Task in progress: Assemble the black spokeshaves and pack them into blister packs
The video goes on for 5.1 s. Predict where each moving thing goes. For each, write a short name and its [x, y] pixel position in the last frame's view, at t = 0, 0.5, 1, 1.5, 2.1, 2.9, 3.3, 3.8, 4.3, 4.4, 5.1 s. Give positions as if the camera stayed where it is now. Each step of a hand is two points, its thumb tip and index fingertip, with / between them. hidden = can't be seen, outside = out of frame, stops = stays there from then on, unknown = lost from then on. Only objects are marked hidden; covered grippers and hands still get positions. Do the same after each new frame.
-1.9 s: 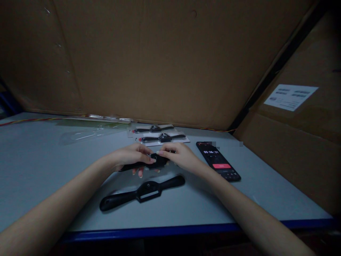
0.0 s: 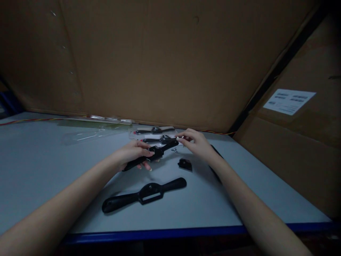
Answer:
black spokeshave: [155, 153] [154, 156] [155, 153] [156, 148] [156, 146] [157, 145] [157, 144] [158, 149] stops
small silver screw: [177, 138] [157, 154] [158, 152] [158, 149] stops
left hand: [158, 155]/[159, 156] [160, 158]/[161, 156] [162, 154]/[163, 152] [159, 151]/[164, 143] [160, 150]/[164, 141] [160, 150]/[165, 143] [161, 150]/[163, 146] stops
right hand: [179, 140]/[176, 138] [161, 154]/[158, 155] [161, 152]/[161, 154] [162, 149]/[164, 152] [163, 147]/[165, 150] [163, 148]/[166, 150] [163, 147]/[165, 149] [161, 148]/[163, 153] [164, 146]/[163, 148] [163, 147]/[162, 150] [164, 150]/[161, 149]

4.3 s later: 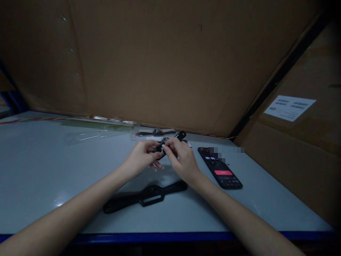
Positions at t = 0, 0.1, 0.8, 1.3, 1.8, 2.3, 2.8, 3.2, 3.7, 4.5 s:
right hand: [166, 148]/[166, 150] [165, 150]/[165, 152] [167, 152]/[164, 151] [166, 154]/[161, 151] [165, 155]/[160, 154] [167, 153]/[162, 155] stops

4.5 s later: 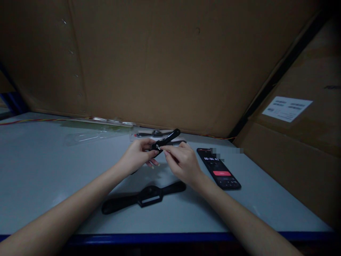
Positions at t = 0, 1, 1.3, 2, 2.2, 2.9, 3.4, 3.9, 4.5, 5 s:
black spokeshave: [157, 148] [158, 156] [159, 153] [158, 156] [158, 157] [158, 159] [158, 160] [158, 161] stops
left hand: [159, 153]/[160, 148] [163, 161]/[164, 155] [163, 158]/[164, 148] [159, 158]/[163, 153] [160, 160]/[163, 154] [157, 161]/[160, 152] [157, 163]/[162, 155] [157, 165]/[163, 161] [156, 166]/[161, 164] [157, 167]/[161, 164]
right hand: [167, 153]/[160, 151] [163, 154]/[166, 159] [165, 152]/[163, 151] [164, 167]/[163, 148] [164, 166]/[164, 154] [162, 169]/[166, 157] [159, 171]/[167, 159] [156, 171]/[166, 161] [157, 174]/[167, 164] [157, 175]/[168, 164]

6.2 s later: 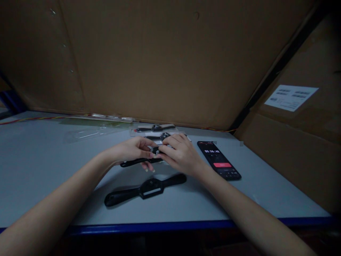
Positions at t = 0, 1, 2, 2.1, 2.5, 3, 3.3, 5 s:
black spokeshave: [156, 154] [156, 150] [157, 145] [157, 147] [156, 153] [160, 147] [158, 144] [161, 142]
left hand: [159, 158]/[163, 154] [161, 154]/[165, 146] [157, 150]/[161, 144] [157, 152]/[161, 145] [157, 156]/[159, 147] [149, 151]/[151, 149] [149, 149]/[149, 148] unknown
right hand: [160, 154]/[161, 153] [159, 148]/[163, 149] [169, 140]/[171, 138] [167, 141]/[169, 143] [161, 148]/[169, 156] [166, 144]/[169, 152] [164, 150]/[169, 146] [168, 146]/[172, 144]

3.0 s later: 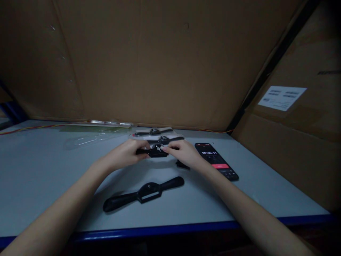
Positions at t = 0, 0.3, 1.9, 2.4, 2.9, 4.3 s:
clear plastic blister shell: [87, 140] [87, 140] hidden [59, 124] [152, 141] [148, 157]
right hand: [163, 148]/[167, 155] [162, 154]/[166, 150] [166, 150]/[170, 148] [165, 153]/[171, 154] [169, 161]/[166, 156] [171, 141]/[168, 133]

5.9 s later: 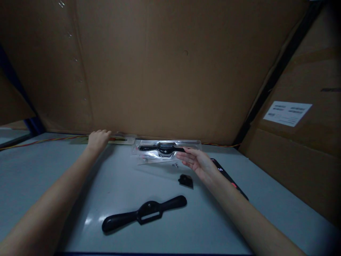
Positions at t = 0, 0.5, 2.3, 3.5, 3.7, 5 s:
yellow backing card: [103, 140] [102, 144] hidden [87, 155] [87, 158] [103, 158]
left hand: [109, 136]/[110, 137] [113, 145]/[113, 145] unknown

